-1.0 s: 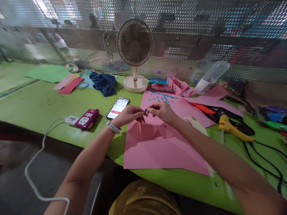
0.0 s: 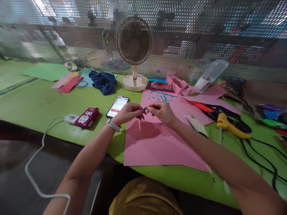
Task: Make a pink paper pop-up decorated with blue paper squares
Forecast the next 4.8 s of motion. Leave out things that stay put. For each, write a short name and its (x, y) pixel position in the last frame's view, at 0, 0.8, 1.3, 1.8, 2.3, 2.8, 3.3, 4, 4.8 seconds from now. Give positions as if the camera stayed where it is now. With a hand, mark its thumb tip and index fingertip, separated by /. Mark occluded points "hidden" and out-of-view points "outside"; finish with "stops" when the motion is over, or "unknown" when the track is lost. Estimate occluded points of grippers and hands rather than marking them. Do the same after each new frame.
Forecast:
yellow hot glue gun: (226, 123) (226, 123) (226, 123) (226, 122) (224, 122) (227, 114) (169, 132) (164, 135) (163, 136)
small blue paper square: (145, 109) (147, 107) (147, 109) (144, 109) (148, 113) (153, 115) stops
left hand: (146, 111)/(145, 115) (144, 108)/(147, 109) (146, 110)/(147, 113) (143, 109)/(144, 112) (148, 115)/(148, 117) (154, 116)/(152, 118) stops
right hand: (146, 108)/(146, 111) (150, 106)/(148, 109) (148, 109)/(147, 111) (222, 127)/(221, 116) (226, 129)/(228, 118) (221, 121)/(221, 116) (167, 136)/(162, 130) (163, 139)/(161, 137) (164, 140)/(163, 138)

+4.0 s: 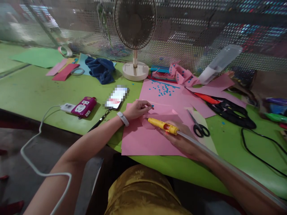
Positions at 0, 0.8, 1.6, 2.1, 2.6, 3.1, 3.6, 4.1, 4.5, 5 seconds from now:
right hand: (163, 131)/(161, 128) (163, 131)/(162, 130) (163, 132)/(162, 130) (163, 132)/(164, 131) (163, 131)/(165, 131) stops

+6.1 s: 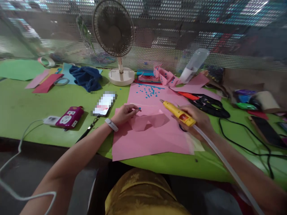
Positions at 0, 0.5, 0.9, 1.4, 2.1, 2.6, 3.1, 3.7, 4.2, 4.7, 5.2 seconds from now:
yellow hot glue gun: (178, 113) (207, 110) (204, 110) stops
folded pink paper pop-up: (150, 121) (150, 121) (150, 121) (150, 121) (150, 121) (142, 122) (143, 120) (144, 117) (145, 116) (145, 116) (141, 121)
small blue paper square: (139, 109) (137, 105) (136, 102) (138, 111) (139, 114) (139, 120) (137, 122) stops
left hand: (140, 110)/(139, 113) (137, 107)/(137, 109) (136, 105)/(136, 107) (136, 113)/(137, 114) (136, 116)/(136, 118) (131, 124)/(133, 115) (133, 126)/(132, 125) (134, 125)/(133, 125) (136, 124)/(133, 124) (136, 123)/(133, 124) (136, 122)/(132, 123)
right hand: (177, 118)/(176, 112) (204, 115)/(211, 103) (204, 106)/(202, 105) (141, 110)/(139, 110) (141, 114)/(140, 115) (140, 119)/(140, 120) (139, 122)/(138, 123) (137, 122)/(138, 123) (138, 122)/(137, 122) (138, 122)/(137, 122) (142, 115)/(141, 115)

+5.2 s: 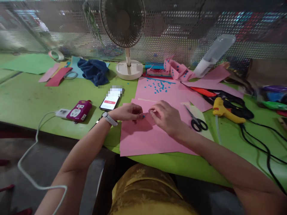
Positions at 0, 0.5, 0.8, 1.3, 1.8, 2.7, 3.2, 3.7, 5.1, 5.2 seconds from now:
folded pink paper pop-up: (150, 118) (151, 116) (151, 116) (151, 116) (151, 116) (157, 110) stops
small blue paper square: (143, 116) (144, 116) (144, 116) (143, 117) (143, 114) (144, 108) stops
left hand: (145, 118)/(140, 120) (146, 117)/(141, 118) (146, 119)/(142, 119) (145, 120)/(142, 120) (147, 116)/(140, 119) (137, 93)/(137, 96) (143, 101)/(145, 105) (135, 89)/(138, 95) (137, 92)/(139, 98) (137, 92)/(140, 98)
right hand: (151, 111)/(150, 111) (146, 116)/(145, 112) (145, 116)/(145, 114) (145, 115)/(146, 115) (151, 109)/(146, 109) (157, 100)/(160, 103) (173, 87)/(172, 90) (167, 91)/(166, 90) (168, 90)/(167, 90) (169, 89)/(167, 89)

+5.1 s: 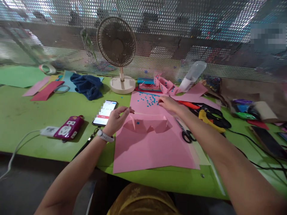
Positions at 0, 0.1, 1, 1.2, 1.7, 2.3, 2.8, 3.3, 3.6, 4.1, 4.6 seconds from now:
yellow hot glue gun: (206, 119) (206, 119) (206, 119) (206, 119) (206, 119) (206, 119) (207, 121) (226, 115) (210, 122) (162, 141) (156, 143)
small blue paper square: (158, 103) (158, 103) (168, 130) (179, 118) (177, 119) (183, 117) hidden hidden hidden hidden hidden
left hand: (131, 109)/(134, 113) (131, 109)/(134, 113) (136, 133)/(128, 134) (137, 135)/(130, 134) (139, 136)/(133, 135) (138, 136)/(131, 134) (132, 116)/(128, 122) (138, 132)/(135, 124) (138, 131)/(136, 126) (136, 138)/(132, 129) (137, 137)/(133, 130)
right hand: (159, 104)/(158, 104) (160, 103)/(159, 103) (169, 132)/(169, 129) (180, 119)/(181, 117) (179, 121)/(179, 120) (184, 120)/(184, 120) (213, 129)/(210, 121) (222, 121)/(230, 111) unknown

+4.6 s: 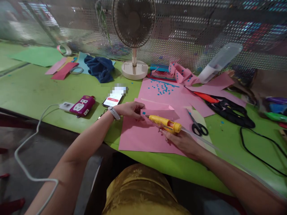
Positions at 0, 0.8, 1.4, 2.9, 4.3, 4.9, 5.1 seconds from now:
yellow hot glue gun: (165, 124) (165, 125) (166, 124) (268, 107) (233, 118) stops
small blue paper square: hidden hidden hidden hidden hidden (190, 111) (170, 118)
right hand: (161, 131)/(159, 130) (160, 131)/(160, 132) (161, 131)/(159, 130) (249, 116)/(259, 110) (192, 113)/(191, 114) (192, 112)/(191, 114) (172, 118)/(172, 120)

